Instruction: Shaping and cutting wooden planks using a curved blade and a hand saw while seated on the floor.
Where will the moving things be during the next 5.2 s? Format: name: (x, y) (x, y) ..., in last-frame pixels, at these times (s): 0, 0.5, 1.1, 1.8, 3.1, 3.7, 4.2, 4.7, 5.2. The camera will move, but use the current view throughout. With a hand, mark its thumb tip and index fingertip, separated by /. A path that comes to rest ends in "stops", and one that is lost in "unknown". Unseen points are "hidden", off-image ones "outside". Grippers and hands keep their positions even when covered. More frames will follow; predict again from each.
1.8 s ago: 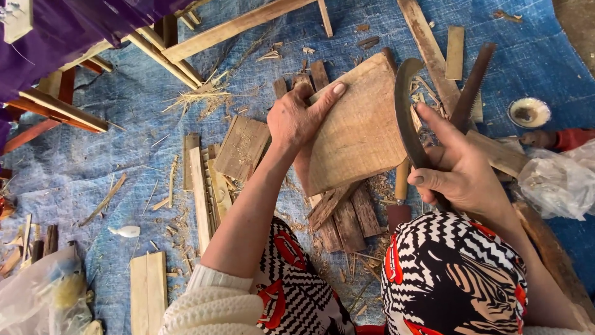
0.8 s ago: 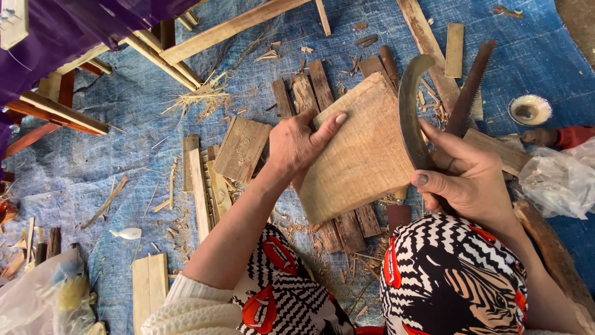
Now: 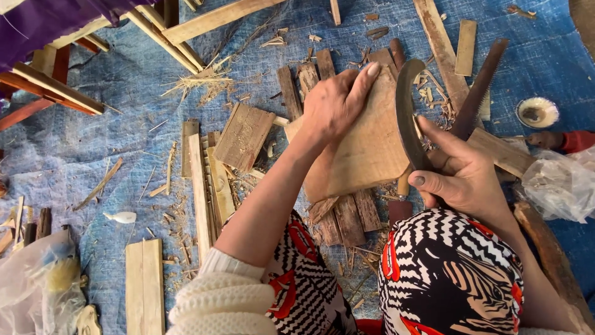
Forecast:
wide wooden board with cut corners: (358, 140) (350, 150) (352, 161) (352, 165) (350, 153) (356, 172) (339, 154) (325, 151) (324, 133)
curved blade with long wrapped handle: (418, 160) (414, 168) (415, 166) (417, 174) (411, 172) (422, 183) (494, 125) (487, 130) (467, 141)
left hand: (373, 72)/(359, 99) (372, 78)/(359, 98) (349, 98)/(335, 123) (340, 114)/(326, 130) (372, 79)/(359, 110) (368, 101)/(363, 114) (346, 98)/(326, 117) (314, 104)/(304, 121) (310, 95)/(295, 113)
right hand: (414, 183)/(416, 120) (410, 192)/(410, 131) (409, 190)/(413, 130) (410, 202)/(415, 142) (408, 199)/(413, 130) (414, 207)/(420, 146) (470, 120)/(505, 84) (465, 124)/(495, 108) (452, 138)/(470, 116)

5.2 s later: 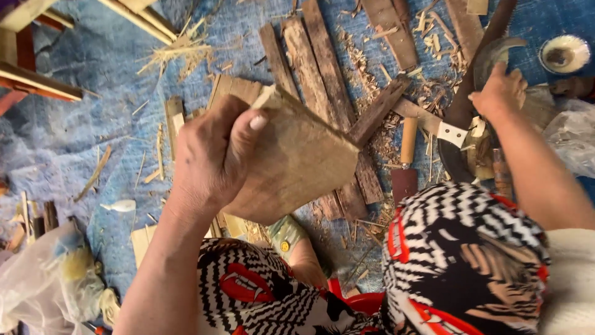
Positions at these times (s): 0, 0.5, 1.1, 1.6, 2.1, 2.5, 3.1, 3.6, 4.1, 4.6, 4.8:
wide wooden board with cut corners: (290, 158) (264, 151) (259, 168) (271, 161) (182, 123) (273, 172) (324, 218) (324, 221) stops
curved blade with long wrapped handle: (493, 102) (504, 140) (504, 140) (504, 140) (504, 140) (504, 140) (504, 140) (504, 140) (504, 140) (486, 156) (486, 149)
small tool with light wooden handle: (409, 140) (409, 140) (409, 140) (409, 140) (409, 140) (409, 140) (407, 136) (392, 146) (387, 154) stops
dark red sandpaper piece: (403, 183) (403, 183) (403, 183) (403, 183) (401, 184) (399, 184) (401, 201) stops
short dark weathered wood slat: (377, 114) (377, 114) (385, 115) (354, 124) stops
left hand: (261, 115)/(251, 130) (201, 114)/(209, 130) (207, 129)/(212, 142) (227, 120)/(222, 137) (96, 53)/(114, 60) (258, 136)/(252, 141) (300, 193)/(308, 208) (300, 193)/(305, 205) (301, 200)/(305, 210) stops
right hand: (474, 97)/(499, 65) (380, 41)/(359, 20) (342, 132)/(332, 114) (410, 159)/(416, 152) (416, 168)/(416, 162) (406, 172)/(411, 168) (395, 155)/(417, 143) (391, 168)/(402, 147) (464, 149)/(479, 140) (476, 175)/(495, 166) (483, 170)/(500, 161)

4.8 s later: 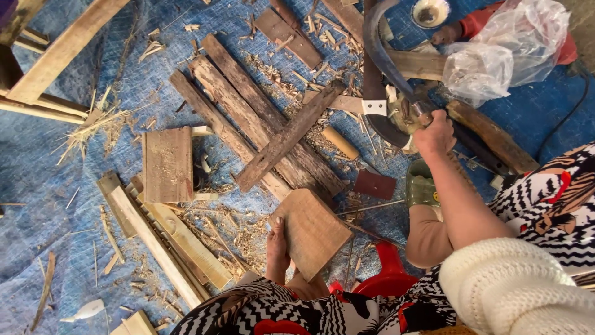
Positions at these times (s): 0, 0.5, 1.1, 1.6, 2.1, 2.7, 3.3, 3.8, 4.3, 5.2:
wide wooden board with cut corners: (311, 231) (270, 204) (236, 197) (235, 186) (239, 182) (247, 169) stops
curved blade with long wrapped handle: (419, 107) (334, 117) (301, 172) (304, 174) (297, 172) (304, 166) (308, 168) (305, 163) (300, 160) (306, 167)
left hand: (280, 216)/(289, 224) (247, 205)/(246, 204) (232, 188)/(220, 191) (244, 184)/(235, 177) (247, 183)/(236, 185) (254, 173)/(241, 173) stops
right hand: (424, 126)/(433, 113) (343, 133)/(344, 112) (309, 175)/(306, 162) (313, 178)/(311, 165) (304, 176)/(303, 163) (310, 170)/(314, 159) (312, 169)/(317, 162) (312, 168)/(314, 160) (306, 166)/(307, 156) (311, 173)/(314, 165)

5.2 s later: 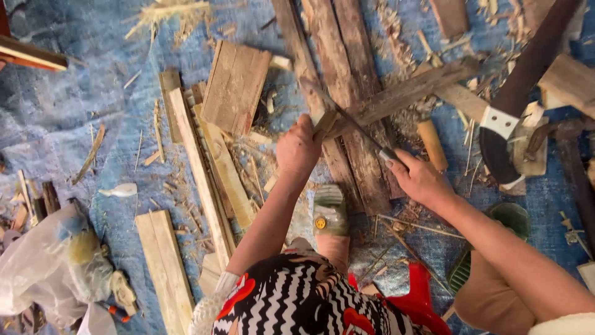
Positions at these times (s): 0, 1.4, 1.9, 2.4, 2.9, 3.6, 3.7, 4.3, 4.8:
wide wooden board with cut corners: (321, 128) (315, 128) (320, 167) (327, 168) (333, 175) (332, 113) (335, 113) (350, 102) (350, 109)
curved blade with long wrapped handle: (387, 154) (389, 155) (429, 145) (432, 150) (436, 152) (486, 23) (470, 55) (432, 136) (429, 133)
left hand: (322, 135)/(307, 133) (324, 136)/(305, 133) (353, 184)/(351, 158) (329, 162)/(314, 126) (327, 170)/(293, 139) (315, 125)/(303, 125) (318, 126)/(305, 127) (338, 115)/(326, 113) (340, 121)/(328, 117)
right hand: (389, 163)/(392, 152) (390, 164)/(393, 150) (425, 157)/(432, 150) (431, 164)/(445, 154) (432, 163)/(443, 150) (474, 32)/(476, 28) (469, 71)/(466, 38) (436, 149)/(433, 129) (433, 145)/(431, 125)

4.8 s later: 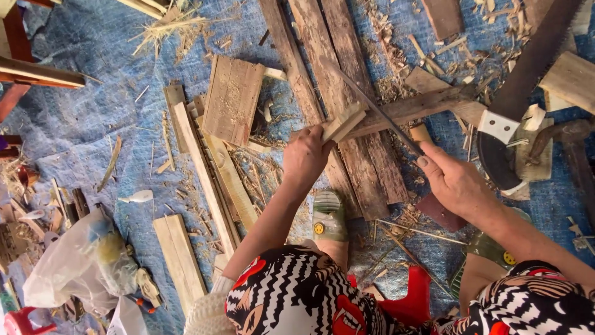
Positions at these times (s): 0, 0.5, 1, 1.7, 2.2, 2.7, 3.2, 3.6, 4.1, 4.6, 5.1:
curved blade with long wrapped handle: (419, 152) (413, 145) (410, 147) (412, 152) (411, 147) (410, 144) (423, 143) (413, 145) stops
right hand: (423, 165)/(422, 143) (415, 160)/(411, 137) (414, 162)/(412, 139) (420, 166)/(419, 149) (413, 157)/(415, 142) (413, 156)/(414, 134) (422, 153)/(418, 131) (416, 147)/(418, 136) (408, 159)/(410, 141) (407, 155)/(411, 141) (417, 160)/(414, 142)

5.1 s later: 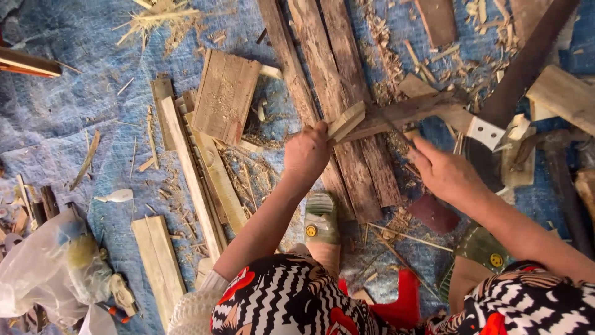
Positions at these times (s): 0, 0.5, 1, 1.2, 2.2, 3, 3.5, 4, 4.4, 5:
wide wooden board with cut corners: (344, 123) (346, 122) (345, 121) (344, 123) (346, 119) (345, 122) (341, 125) (331, 126) (330, 128) (336, 129)
curved blade with long wrapped handle: (411, 145) (415, 144) (419, 145) (411, 146) (413, 143) (412, 141) (412, 138) (423, 153) (423, 153) (419, 157)
hand saw with black handle: (503, 100) (503, 100) (503, 100) (503, 100) (503, 100) (503, 100) (503, 100) (515, 95) (531, 85) (546, 75)
left hand: (333, 145)/(321, 137) (333, 137)/(322, 134) (331, 138)/(320, 135) (333, 138)/(321, 136) (334, 142)/(322, 135) (334, 145)/(322, 138) (331, 147)/(319, 137) (322, 147)/(308, 136) (319, 142)/(306, 140) (327, 140)/(315, 138)
right hand: (418, 160)/(415, 142) (418, 161)/(418, 141) (424, 158)/(418, 135) (414, 156)/(409, 141) (417, 152)/(415, 130) (413, 155)/(415, 132) (410, 154)/(415, 132) (456, 147)/(477, 133) (504, 155)/(516, 120) (424, 183)/(431, 155)

